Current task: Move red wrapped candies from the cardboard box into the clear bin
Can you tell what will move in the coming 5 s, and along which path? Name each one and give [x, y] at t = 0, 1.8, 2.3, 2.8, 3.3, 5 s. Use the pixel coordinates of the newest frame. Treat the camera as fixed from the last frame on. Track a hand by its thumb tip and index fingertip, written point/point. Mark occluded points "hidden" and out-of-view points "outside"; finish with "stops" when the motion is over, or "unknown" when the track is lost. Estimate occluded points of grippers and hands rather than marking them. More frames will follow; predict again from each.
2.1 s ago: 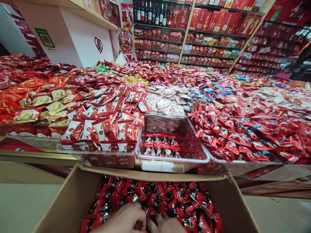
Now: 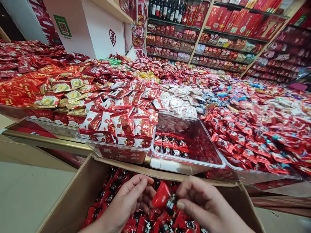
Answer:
red and black wrapped candy: [165, 199] [161, 132] [159, 136] [159, 136] hidden hidden
right hand: [176, 200]/[181, 201] [157, 138]/[160, 138] [153, 193]/[148, 196] [160, 227]/[154, 223] [160, 201]/[163, 199] [165, 133]/[166, 134]

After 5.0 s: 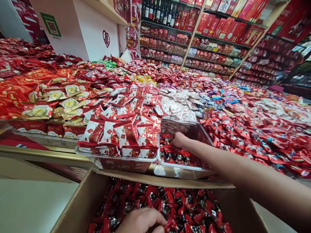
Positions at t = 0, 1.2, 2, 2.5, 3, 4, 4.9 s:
red and black wrapped candy: hidden hidden hidden [164, 204] [167, 203] [169, 210] [167, 216]
right hand: [167, 138]/[168, 138] [163, 150]/[161, 141] outside/[165, 198] [171, 209]/[169, 211] [173, 203]/[175, 210] [179, 211]/[175, 207] [179, 228]/[172, 224]

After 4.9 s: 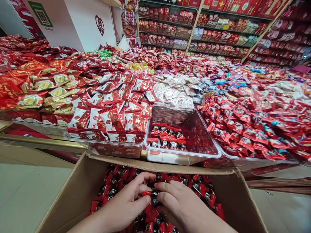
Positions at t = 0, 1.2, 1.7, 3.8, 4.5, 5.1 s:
red and black wrapped candy: hidden hidden hidden [154, 191] [159, 194] [153, 180]
left hand: [151, 197]/[156, 178] outside/[157, 220] outside/[152, 218] unknown
right hand: [163, 207]/[157, 203] [164, 130]/[170, 132] [169, 132]/[172, 131] [155, 184]/[159, 189] [166, 191]/[161, 184] [160, 192]/[166, 189]

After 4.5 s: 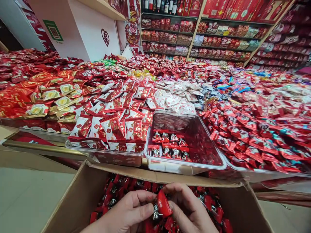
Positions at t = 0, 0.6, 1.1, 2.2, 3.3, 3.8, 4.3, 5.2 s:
red and black wrapped candy: [160, 207] [155, 191] [152, 192] hidden hidden hidden hidden hidden
left hand: [157, 206]/[161, 204] [154, 193]/[153, 192] [150, 189]/[147, 196] [151, 219]/[153, 216] [158, 226]/[158, 224] unknown
right hand: [168, 204]/[163, 196] [161, 205]/[168, 201] [159, 210]/[154, 207] [180, 143]/[181, 141] [176, 143]/[173, 136] [176, 141]/[172, 135] outside/[154, 226] [157, 200]/[159, 196]

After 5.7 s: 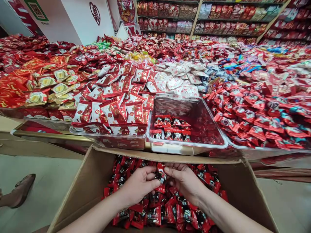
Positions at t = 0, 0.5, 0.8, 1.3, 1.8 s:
red and black wrapped candy: [161, 175] [162, 173] [153, 181] [155, 179] [156, 179]
left hand: [163, 182]/[165, 172] [153, 165]/[154, 168] [156, 174]/[156, 162] [155, 171]/[158, 165] [157, 176]/[156, 169]
right hand: [164, 170]/[163, 166] [163, 177]/[161, 176] [161, 185]/[161, 188] [158, 186]/[161, 179] [159, 188]/[163, 184]

